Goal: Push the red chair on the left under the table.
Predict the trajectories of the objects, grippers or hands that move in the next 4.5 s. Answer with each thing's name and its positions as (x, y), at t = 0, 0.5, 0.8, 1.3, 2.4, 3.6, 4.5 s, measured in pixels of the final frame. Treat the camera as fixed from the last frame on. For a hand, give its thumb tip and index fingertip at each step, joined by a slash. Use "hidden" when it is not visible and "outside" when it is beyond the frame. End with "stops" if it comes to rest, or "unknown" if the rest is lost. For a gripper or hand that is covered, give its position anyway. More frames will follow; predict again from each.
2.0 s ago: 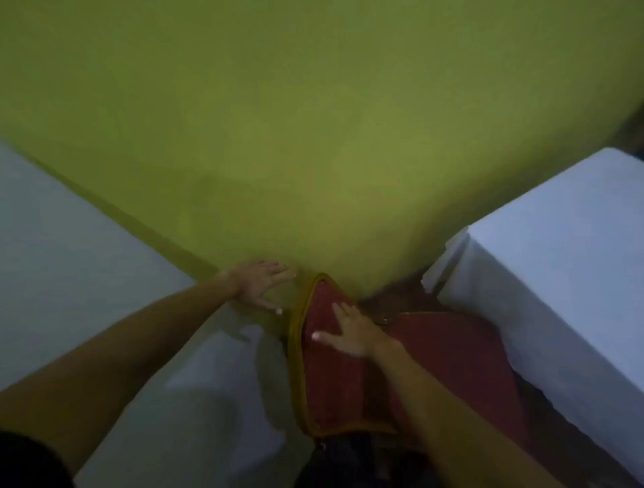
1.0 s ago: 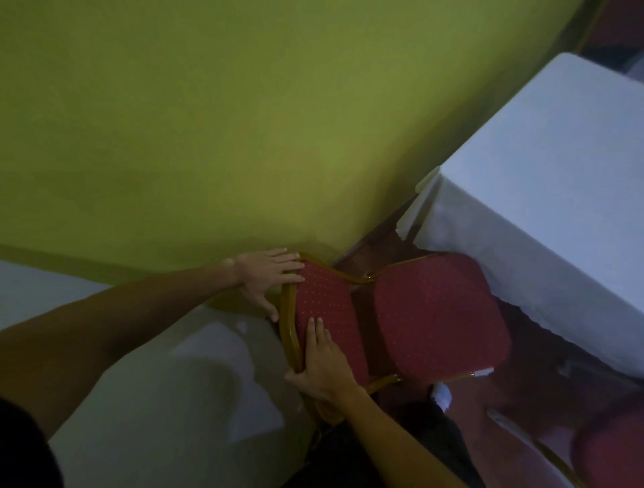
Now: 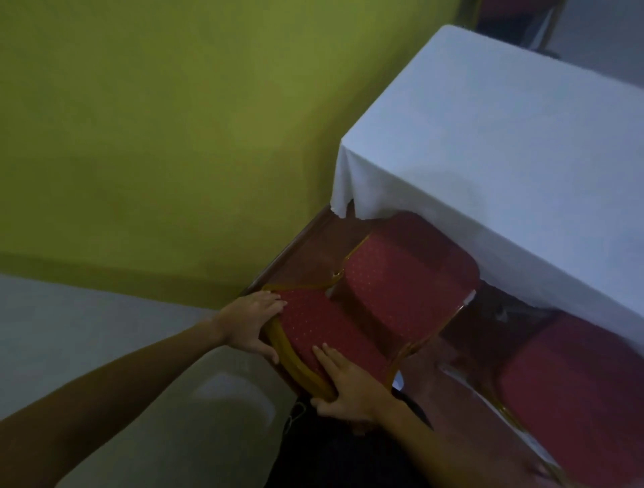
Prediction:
red padded chair with gold frame: (374, 307) (363, 312) (354, 313) (351, 314) (357, 312) stops
left hand: (281, 358)/(286, 303) (274, 387)/(274, 339) (258, 393)/(265, 350) (247, 381)/(266, 330) (250, 380)/(268, 328) outside/(502, 447) outside
right hand: (311, 401)/(316, 342) (293, 410)/(318, 363) (274, 413)/(308, 369) (260, 400)/(299, 360) (265, 398)/(300, 357) outside outside

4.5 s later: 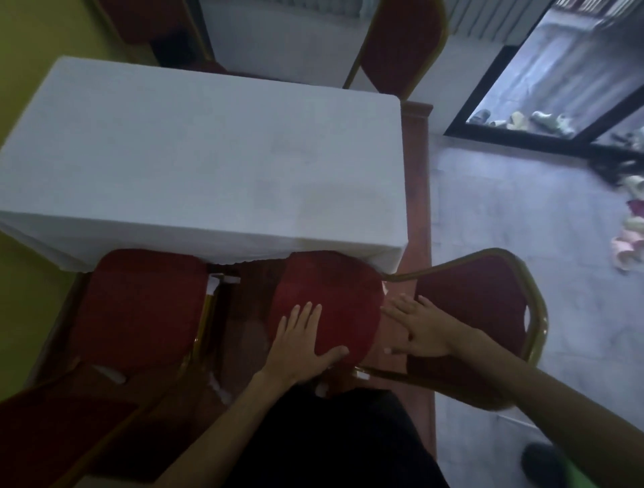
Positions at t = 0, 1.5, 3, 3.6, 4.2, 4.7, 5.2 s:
red padded chair with gold frame: (377, 317) (347, 322) (285, 380) (280, 361) (276, 352) stops
left hand: (345, 346)/(316, 302) (514, 403)/(465, 381) outside outside outside outside outside
right hand: (385, 347)/(382, 302) (525, 353)/(486, 322) outside outside outside outside outside

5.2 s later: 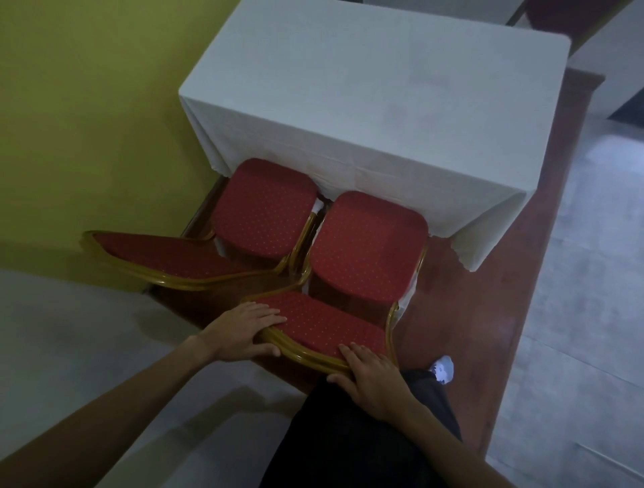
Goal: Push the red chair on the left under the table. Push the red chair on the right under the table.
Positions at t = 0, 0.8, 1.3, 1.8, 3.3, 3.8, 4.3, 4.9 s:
red padded chair with gold frame: (352, 282) (356, 283) (355, 283) (354, 282) (444, 136) stops
left hand: (280, 350)/(285, 314) (284, 349)/(289, 313) (285, 345)/(288, 309) (284, 346)/(286, 309) (540, 284)/(501, 258) (587, 137)/(551, 119) outside/(621, 12) outside
right hand: (330, 372)/(341, 343) (334, 369)/(344, 341) (335, 366)/(345, 337) (336, 367)/(344, 336) (567, 293)/(544, 285) outside outside outside

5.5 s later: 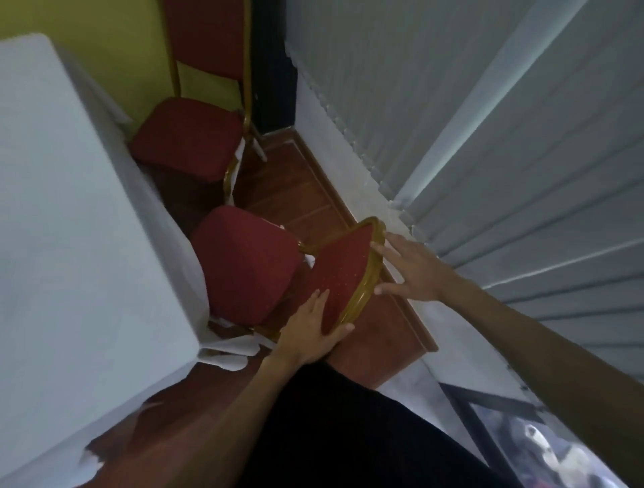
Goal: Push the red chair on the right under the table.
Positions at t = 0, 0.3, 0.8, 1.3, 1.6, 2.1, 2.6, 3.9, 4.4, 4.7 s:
red padded chair with gold frame: (292, 282) (289, 270) (290, 275) (295, 265) (292, 253) (271, 249) (268, 224) (283, 225) stops
left hand: (352, 323)/(326, 288) (359, 308)/(325, 280) (370, 300)/(333, 285) (386, 271)/(348, 269) (388, 237)/(349, 243) (361, 200)/(333, 225) (352, 151)/(332, 179) (367, 125)/(346, 159) stops
right hand: (373, 287)/(373, 241) (377, 281)/(361, 254) (383, 273)/(354, 257) (390, 245)/(368, 232) (386, 213)/(363, 202) (355, 182)/(327, 174) (339, 131)/(313, 143) (351, 117)/(327, 125) stops

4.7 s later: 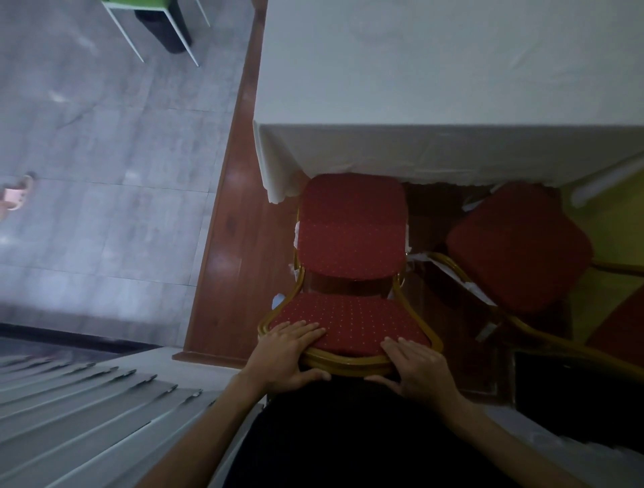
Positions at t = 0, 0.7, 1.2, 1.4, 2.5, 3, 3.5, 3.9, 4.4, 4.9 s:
red padded chair with gold frame: (558, 272) (558, 272) (558, 272) (558, 272) (550, 282) (544, 282) (538, 273) (526, 268) (504, 274) (495, 288)
left hand: (330, 373)/(324, 324) (332, 375)/(327, 324) (363, 350)/(356, 302) (433, 327)/(414, 286) outside outside outside outside outside (630, 420)/(600, 369)
right hand: (369, 373)/(387, 344) (370, 376)/(383, 336) (409, 361)/(405, 316) (488, 338)/(475, 298) outside outside outside outside outside outside

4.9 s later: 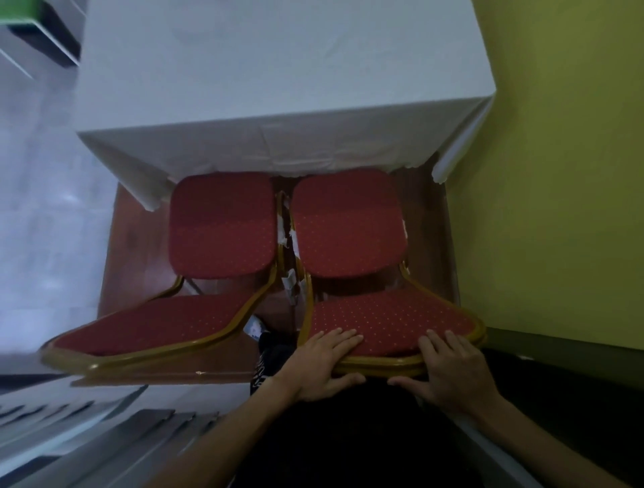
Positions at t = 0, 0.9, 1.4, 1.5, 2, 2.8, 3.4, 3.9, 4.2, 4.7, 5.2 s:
red padded chair with gold frame: (216, 270) (216, 270) (216, 270) (216, 270) (216, 270) (216, 270) (210, 269) (199, 268) (186, 266) (133, 256) (133, 256)
left hand: (363, 375)/(362, 331) (342, 367)/(338, 326) (339, 360)/(336, 320) (339, 361)/(336, 319) (339, 360)/(336, 318) (230, 331)/(238, 295) (109, 352)/(136, 321) (106, 355)/(135, 327) (96, 344)/(130, 326) (21, 329)/(85, 315) outside/(33, 284)
right hand: (392, 378)/(428, 351) (396, 370)/(406, 336) (394, 363)/(402, 330) (394, 364)/(402, 331) (388, 367)/(394, 328) (269, 325)/(286, 303) (142, 340)/(176, 314) (144, 350)/(171, 328) (123, 337)/(164, 323) (54, 324)/(108, 316) (17, 307)/(72, 308)

